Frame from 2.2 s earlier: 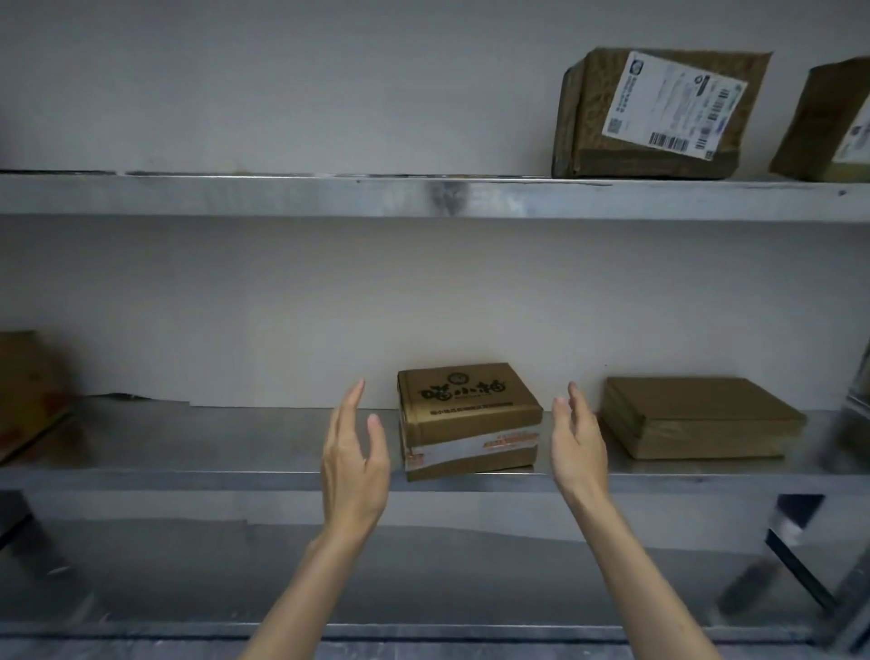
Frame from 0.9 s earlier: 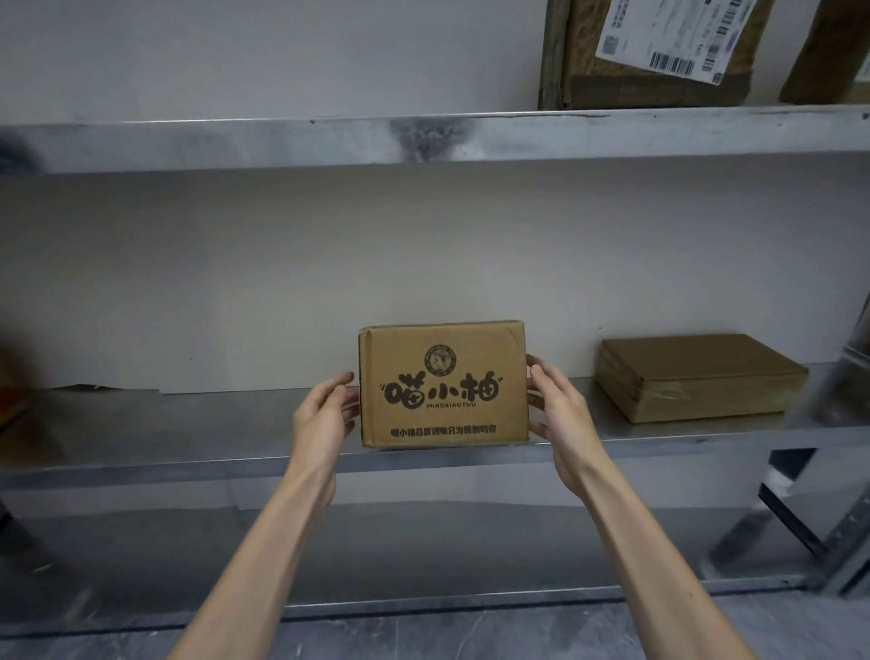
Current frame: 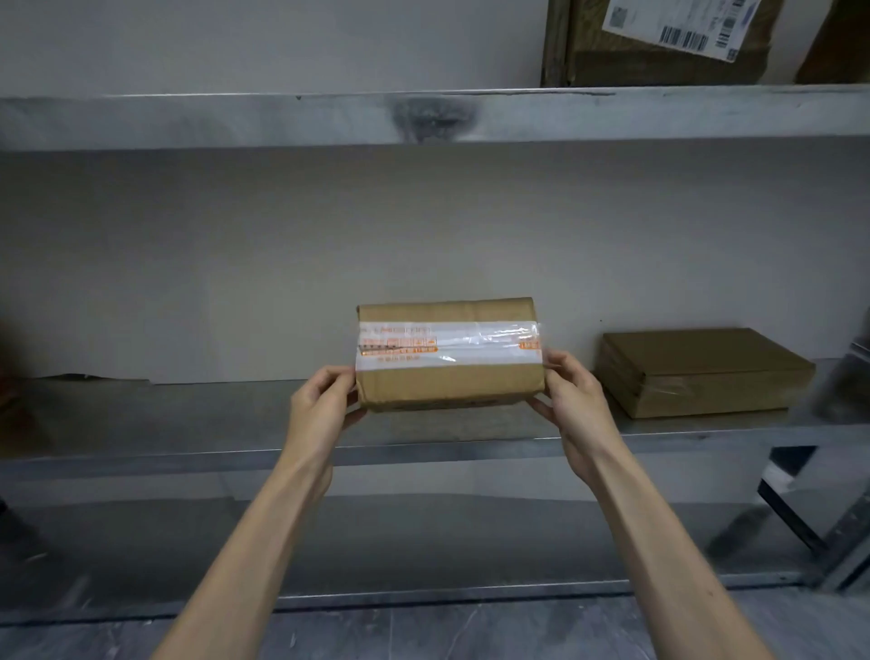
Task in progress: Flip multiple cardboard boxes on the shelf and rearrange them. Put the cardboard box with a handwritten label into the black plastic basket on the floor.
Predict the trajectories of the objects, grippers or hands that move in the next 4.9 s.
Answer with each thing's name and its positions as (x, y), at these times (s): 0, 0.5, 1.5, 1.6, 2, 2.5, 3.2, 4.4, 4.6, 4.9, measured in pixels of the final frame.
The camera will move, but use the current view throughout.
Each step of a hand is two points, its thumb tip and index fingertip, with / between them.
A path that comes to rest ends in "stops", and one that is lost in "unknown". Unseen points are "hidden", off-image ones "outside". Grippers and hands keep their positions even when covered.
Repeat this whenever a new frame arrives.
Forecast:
printed cardboard box with handwritten label: (449, 354) (449, 378) (456, 357) (450, 353) (422, 351) outside hidden hidden hidden hidden
left hand: (352, 376)/(369, 377) (356, 380)/(369, 365) (368, 371)/(374, 347) (361, 372)/(369, 347) (309, 365)/(314, 329) outside unknown
right hand: (533, 368)/(523, 354) (529, 373)/(516, 357) (542, 368)/(532, 336) (540, 364)/(529, 332) (532, 369)/(528, 321) outside unknown

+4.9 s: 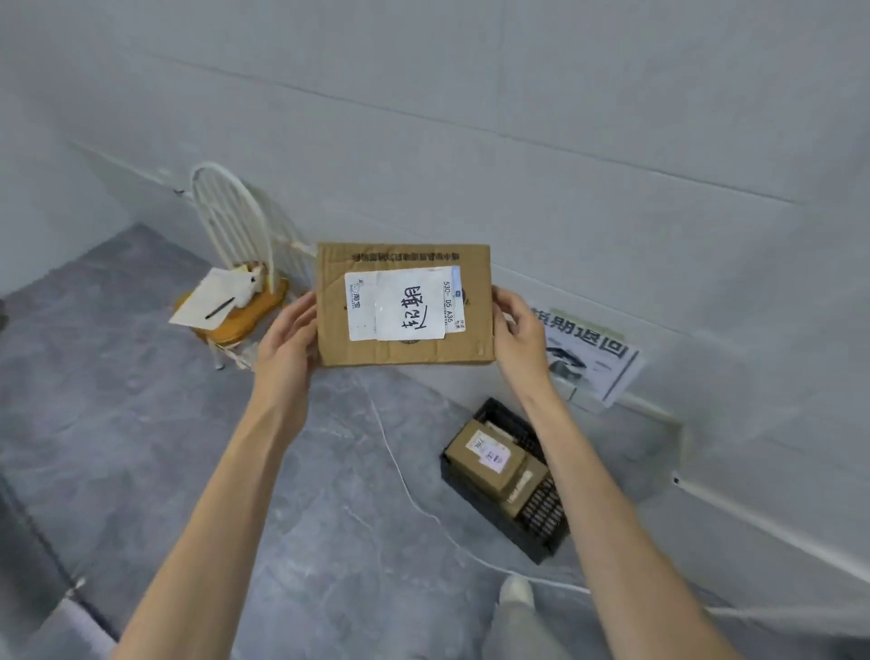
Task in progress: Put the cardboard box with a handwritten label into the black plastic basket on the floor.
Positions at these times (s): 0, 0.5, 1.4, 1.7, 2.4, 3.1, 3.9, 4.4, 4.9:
printed cardboard box with handwritten label: (405, 303) (604, 325) (617, 417) (598, 441) (565, 487) (558, 501) (569, 482) stops
left hand: (319, 325)/(322, 293) (524, 316)/(541, 293) (589, 367)/(605, 374) (589, 396)/(597, 404) (572, 458)/(572, 464) (569, 477)/(570, 477) (586, 456)/(599, 447) (636, 383)/(647, 364) (664, 276)/(668, 233)
right hand: (490, 306)/(480, 291) (668, 357)/(663, 344) (633, 476)/(636, 465) (594, 496)/(597, 485) (566, 524)/(561, 516) (559, 537)/(553, 533) (590, 493)/(588, 504) (643, 385)/(678, 389) (697, 278)/(757, 259)

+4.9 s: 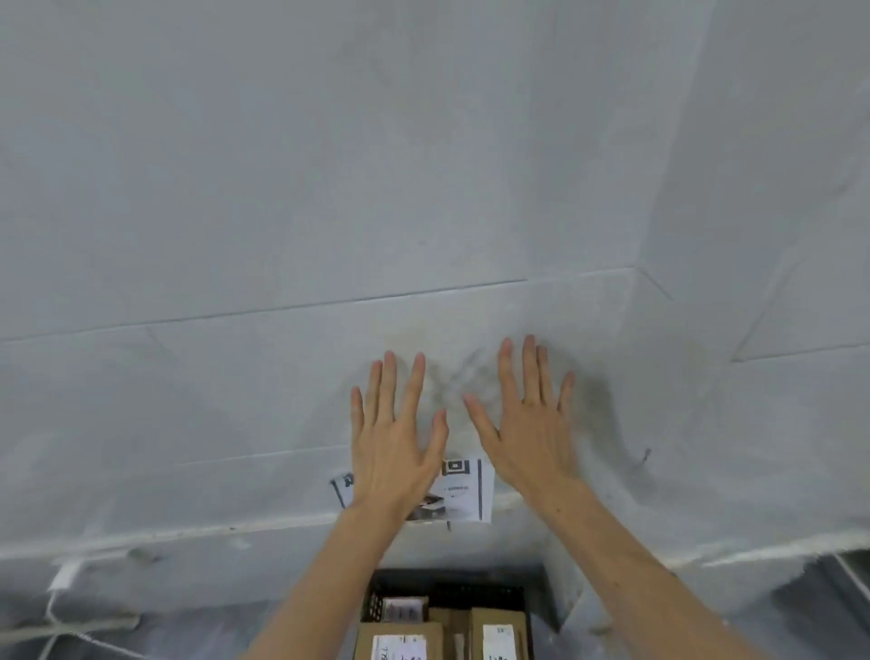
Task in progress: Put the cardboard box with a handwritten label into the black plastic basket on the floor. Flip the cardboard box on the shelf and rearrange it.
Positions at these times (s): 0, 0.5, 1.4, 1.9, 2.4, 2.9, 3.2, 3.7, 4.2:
left hand: (438, 409)/(414, 356) (158, 468)/(28, 375) unknown
right hand: (473, 393)/(513, 342) (328, 400)/(374, 286) unknown

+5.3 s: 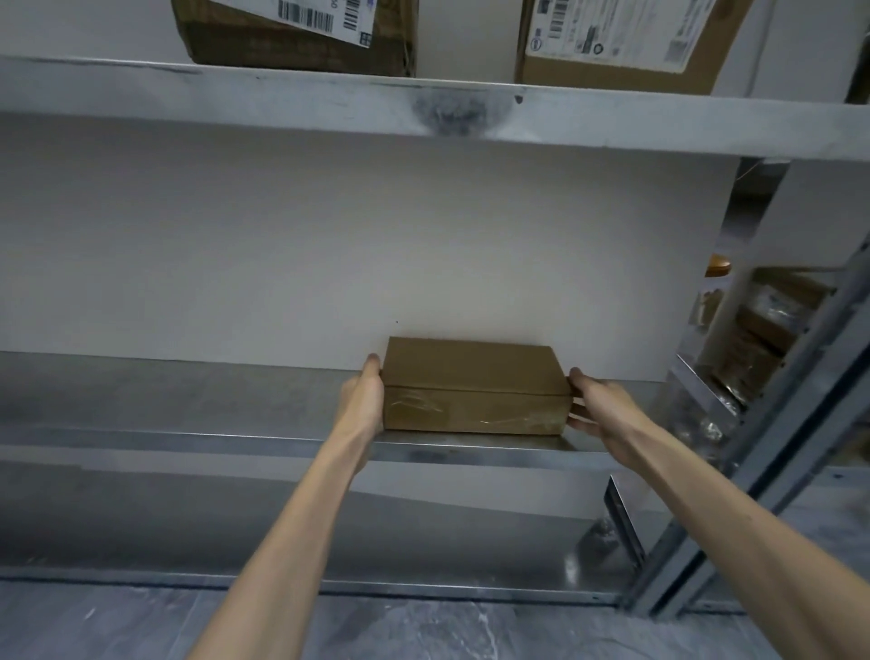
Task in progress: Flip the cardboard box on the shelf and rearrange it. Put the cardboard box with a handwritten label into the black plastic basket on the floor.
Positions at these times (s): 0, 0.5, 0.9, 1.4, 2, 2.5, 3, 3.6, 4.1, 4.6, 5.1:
long plain cardboard box with handwritten label: (474, 388) (472, 366) (472, 378) (491, 364) (494, 383) (489, 368) (477, 369) (459, 365) (509, 187) hidden hidden
left hand: (372, 354)/(389, 375) (361, 333)/(385, 346) (358, 335)/(383, 347) (361, 340)/(385, 363) (375, 389)/(395, 370) (386, 380)/(387, 345) (367, 380)/(380, 340) (339, 371)/(342, 337) (192, 14)/(249, 63) unknown
right hand: (572, 372)/(555, 382) (581, 363)/(571, 362) (589, 367)/(571, 367) (612, 354)/(587, 355) (617, 368)/(597, 360) (613, 386)/(599, 353) (600, 387)/(582, 355) (579, 341)/(567, 313) (805, 68)/(759, 31) unknown

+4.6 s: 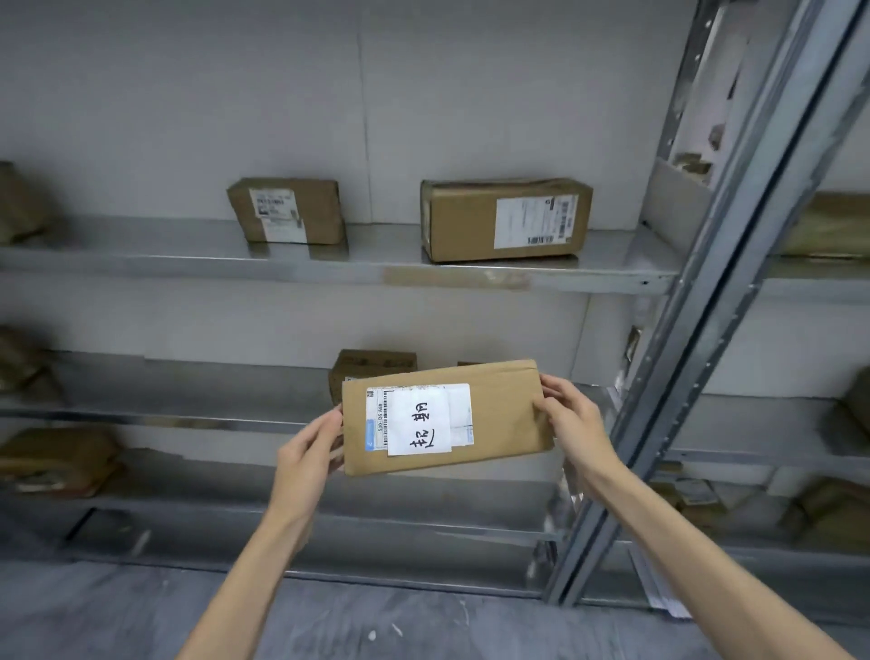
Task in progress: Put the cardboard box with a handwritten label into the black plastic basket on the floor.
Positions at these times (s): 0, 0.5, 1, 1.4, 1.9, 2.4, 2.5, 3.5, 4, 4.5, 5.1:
long plain cardboard box with handwritten label: (446, 416) (423, 293) (438, 290) (628, 338) outside hidden hidden hidden hidden hidden hidden
left hand: (338, 416)/(351, 404) (293, 277)/(297, 260) (320, 268)/(326, 247) (492, 292)/(498, 258) outside unknown
right hand: (539, 398)/(530, 375) (546, 275)/(540, 249) (569, 284)/(568, 257) (840, 381)/(844, 334) unknown

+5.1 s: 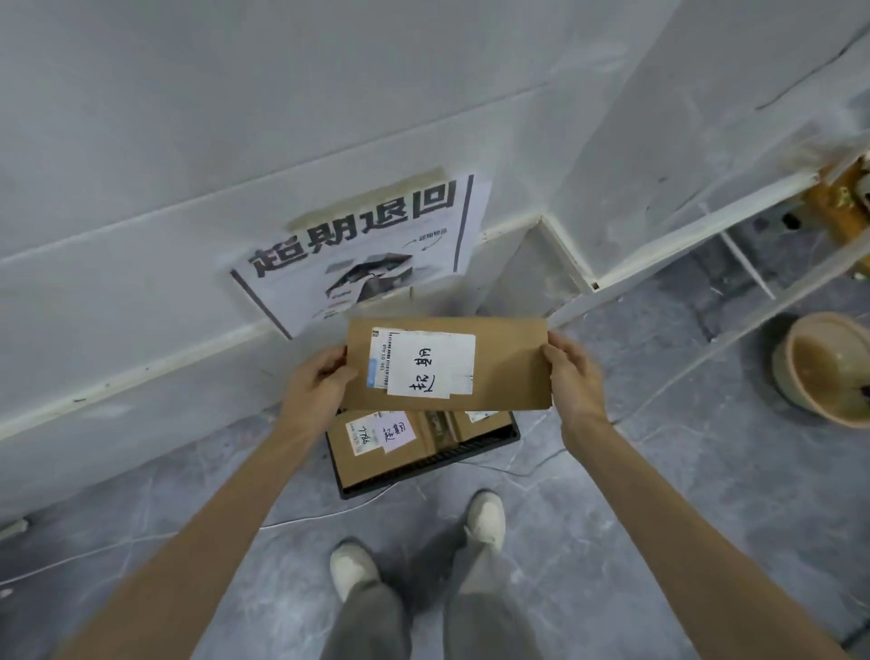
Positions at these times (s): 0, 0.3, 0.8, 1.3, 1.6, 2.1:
long plain cardboard box with handwritten label: (447, 363) (465, 368) (472, 384) stops
left hand: (349, 371)/(367, 356) (391, 361)/(400, 346) (442, 337)/(446, 336) (452, 345)/(451, 332) (445, 348)/(446, 336) (448, 357)/(446, 334)
right hand: (548, 347)/(542, 335) (546, 370)/(542, 362) (523, 418)/(530, 412) (506, 427)/(507, 425) (498, 427)/(502, 421) (507, 419)/(522, 417)

